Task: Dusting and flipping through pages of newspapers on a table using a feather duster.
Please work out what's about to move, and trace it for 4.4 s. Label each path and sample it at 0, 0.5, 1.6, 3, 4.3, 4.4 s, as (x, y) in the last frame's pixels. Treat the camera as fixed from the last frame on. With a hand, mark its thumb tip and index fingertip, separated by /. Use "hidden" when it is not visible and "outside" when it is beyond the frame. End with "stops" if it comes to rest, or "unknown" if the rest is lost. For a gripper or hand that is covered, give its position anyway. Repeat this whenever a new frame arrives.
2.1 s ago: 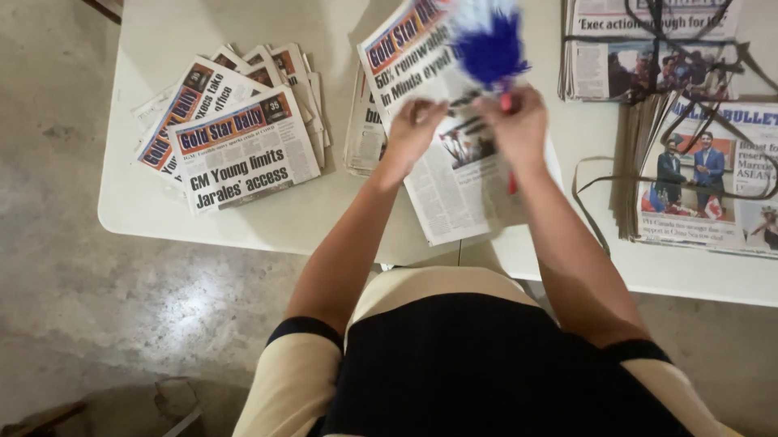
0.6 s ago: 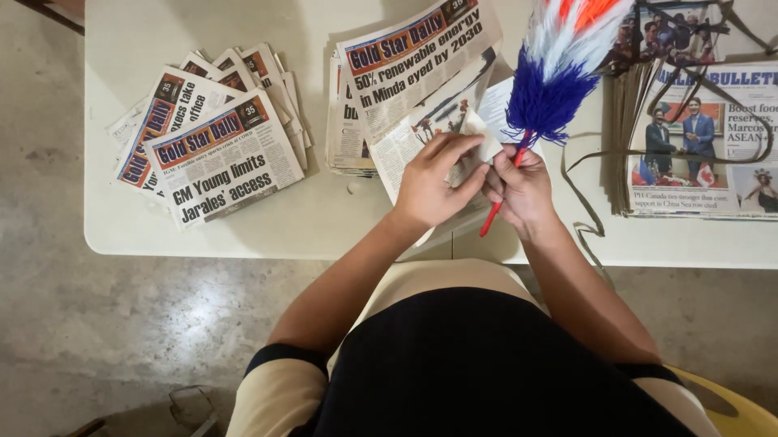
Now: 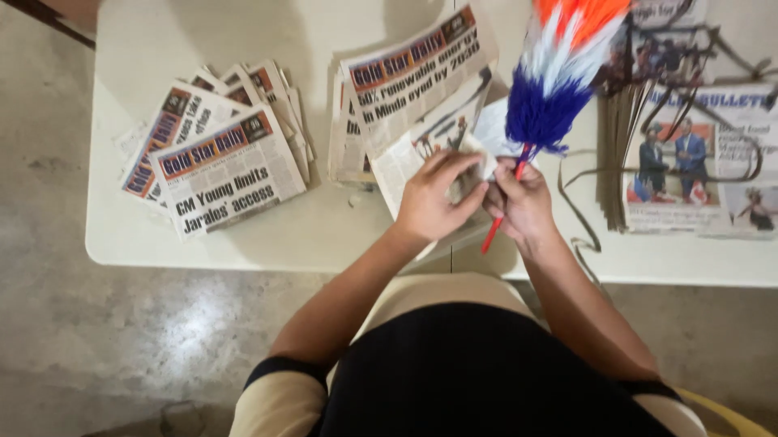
multicolored feather duster with red handle: (551, 83) (539, 58) (502, 134) (520, 117) (438, 168) (445, 155)
Gold Star Daily newspaper headlined '50% renewable energy': (432, 131) (426, 130) (358, 132) (433, 127) (276, 166) (275, 171)
left hand: (484, 184)/(481, 158) (422, 161)/(416, 152) (336, 223)/(331, 216) (419, 165)/(394, 143) (240, 222)/(235, 224) (236, 227)/(233, 227)
right hand: (501, 164)/(501, 173) (511, 158)/(510, 164) (510, 195)/(511, 198) (538, 184)/(539, 183) (483, 224)/(480, 208) (489, 212)/(493, 198)

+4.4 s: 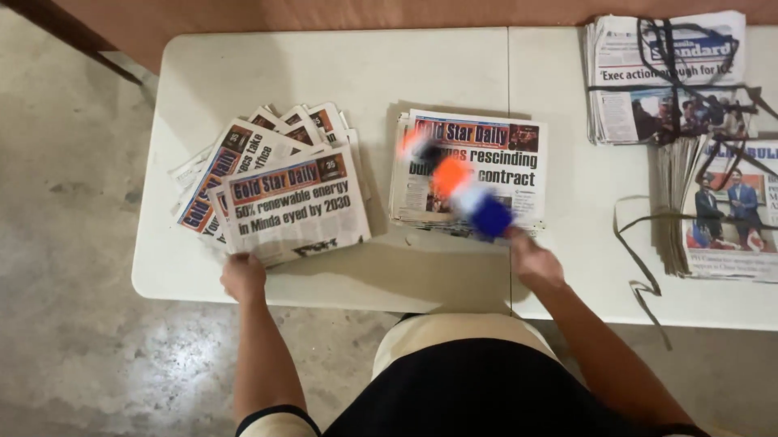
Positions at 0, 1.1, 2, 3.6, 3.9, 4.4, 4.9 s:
multicolored feather duster with red handle: (468, 194) (557, 207) (506, 207) (521, 208) (589, 200) (572, 199) (536, 180)
Gold Star Daily newspaper headlined '50% renewable energy': (297, 206) (307, 225) stops
Gold Star Daily newspaper headlined 'Uy urges rescinding bulkwater contract': (480, 168) (460, 178) (469, 173) (458, 186) (466, 183) (455, 182) (453, 186)
left hand: (251, 258)/(248, 258) (421, 206)/(385, 175) (406, 203)/(402, 203) (405, 199)/(389, 180) (405, 189)/(392, 176) (508, 276)/(502, 266) (506, 276)/(498, 271)
right hand: (513, 253)/(516, 239) (563, 274)/(565, 265) (529, 271)/(528, 252) (554, 270)/(550, 256) (557, 263)/(564, 269) (529, 273)/(544, 266) (510, 262)/(516, 261)

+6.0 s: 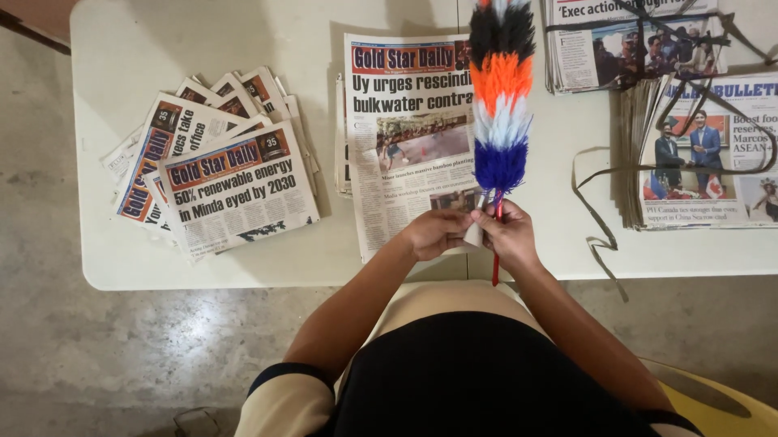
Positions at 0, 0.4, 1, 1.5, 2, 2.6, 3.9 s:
multicolored feather duster with red handle: (501, 121) (501, 123) (539, 113) (584, 133) (479, 146) (435, 147) (458, 63)
Gold Star Daily newspaper headlined 'Uy urges rescinding bulkwater contract': (419, 146) (419, 145) (421, 143) (392, 162) (382, 175) (374, 160) (434, 148)
left hand: (470, 220)/(472, 219) (470, 222)/(470, 222) (457, 210)/(457, 206) (261, 191)/(273, 183) (227, 243)/(232, 238) (214, 186)/(221, 185) (457, 156)/(456, 164)
right hand: (476, 211)/(488, 216) (474, 213)/(490, 217) (498, 201)/(512, 203) (531, 199)/(544, 205) (499, 211)/(507, 211) (485, 199)/(489, 199) (451, 182)/(468, 169)

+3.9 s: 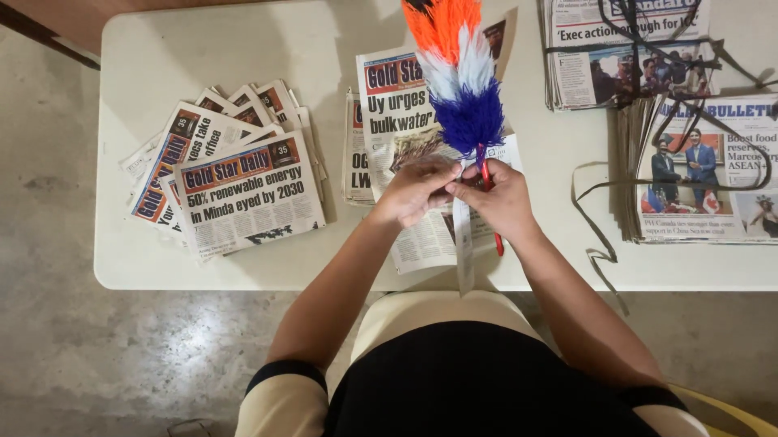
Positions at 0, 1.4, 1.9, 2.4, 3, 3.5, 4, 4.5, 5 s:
multicolored feather duster with red handle: (459, 79) (560, 89) (557, 94) (485, 132) (558, 129) (529, 92) (466, 84) (559, 82) (495, 91)
Gold Star Daily newspaper headlined 'Uy urges rescinding bulkwater contract': (435, 158) (394, 165) (384, 175) (387, 171) (384, 170) (416, 173) (426, 165) (436, 164) (445, 175)
left hand: (457, 165)/(456, 174) (283, 184)/(273, 177) (245, 199)/(237, 195) (237, 201)/(240, 203) (239, 192)/(228, 179) (391, 182)/(415, 178) (448, 187)/(441, 187) (427, 197)/(426, 190) (459, 199)/(458, 198)
right hand: (452, 190)/(468, 179) (536, 173)/(539, 166) (535, 169)/(547, 175) (503, 201)/(504, 195) (549, 194)/(555, 202) (508, 201)/(518, 181) (455, 209)/(470, 190) (529, 185)/(546, 185) (464, 207)/(475, 192)

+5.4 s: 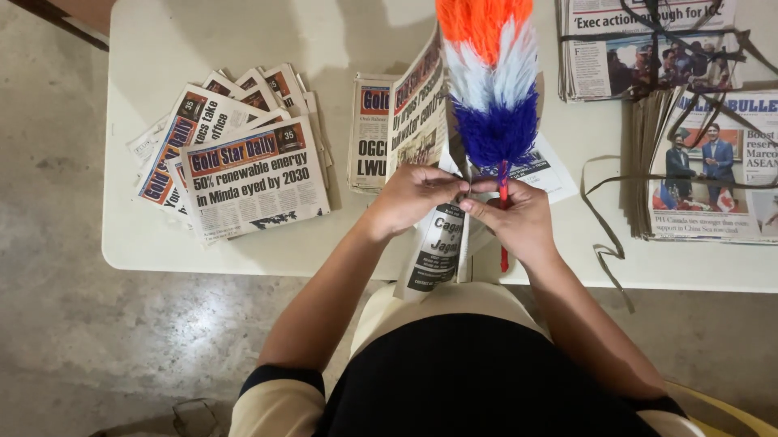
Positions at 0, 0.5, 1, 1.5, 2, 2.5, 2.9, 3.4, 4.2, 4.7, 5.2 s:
multicolored feather duster with red handle: (492, 83) (486, 81) (485, 79) (482, 81) (483, 79) (491, 67) (495, 65) (491, 65) (535, 56) (505, 61) (550, 46)
right hand: (465, 201)/(474, 188) (474, 200)/(476, 190) (473, 199)/(477, 193) (470, 203)/(475, 194) (474, 200)/(476, 193) (466, 173)/(468, 181) (475, 164)/(477, 171) (470, 166)/(476, 174) (475, 171)/(502, 177) (461, 181)/(496, 179) (493, 181)/(514, 171)

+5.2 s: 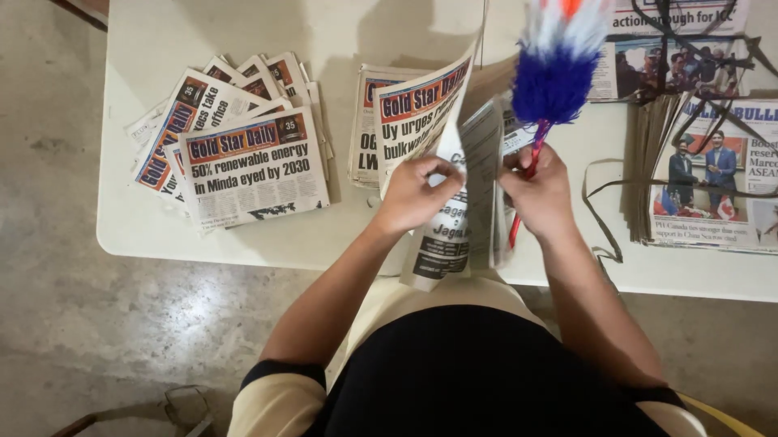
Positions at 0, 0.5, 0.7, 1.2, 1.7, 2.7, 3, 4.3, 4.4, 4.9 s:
multicolored feather duster with red handle: (562, 42) (602, 28) (647, 53) (412, 191) (548, 130) (557, 132) (561, 135) (471, 145) (440, 170) (508, 132)
Gold Star Daily newspaper headlined 'Uy urges rescinding bulkwater contract': (456, 152) (450, 156) (420, 149) (407, 152) (385, 159) (453, 147) (348, 68) (281, 172) stops
left hand: (463, 181)/(462, 177) (414, 158)/(408, 161) (326, 161)/(322, 164) (262, 184)/(260, 196) (302, 160)/(296, 165) (381, 139)/(364, 120) (254, 61)/(248, 49) (271, 183)/(252, 171) (331, 175)/(312, 164) (388, 178)/(360, 163)
right hand: (498, 178)/(520, 169) (523, 159)/(550, 161) (567, 171)/(581, 173) (482, 227)/(491, 224) (536, 201)/(539, 210) (534, 213)/(537, 214) (538, 212)/(542, 214) (492, 213)/(501, 218) (491, 216)/(499, 221) (525, 199)/(516, 212)

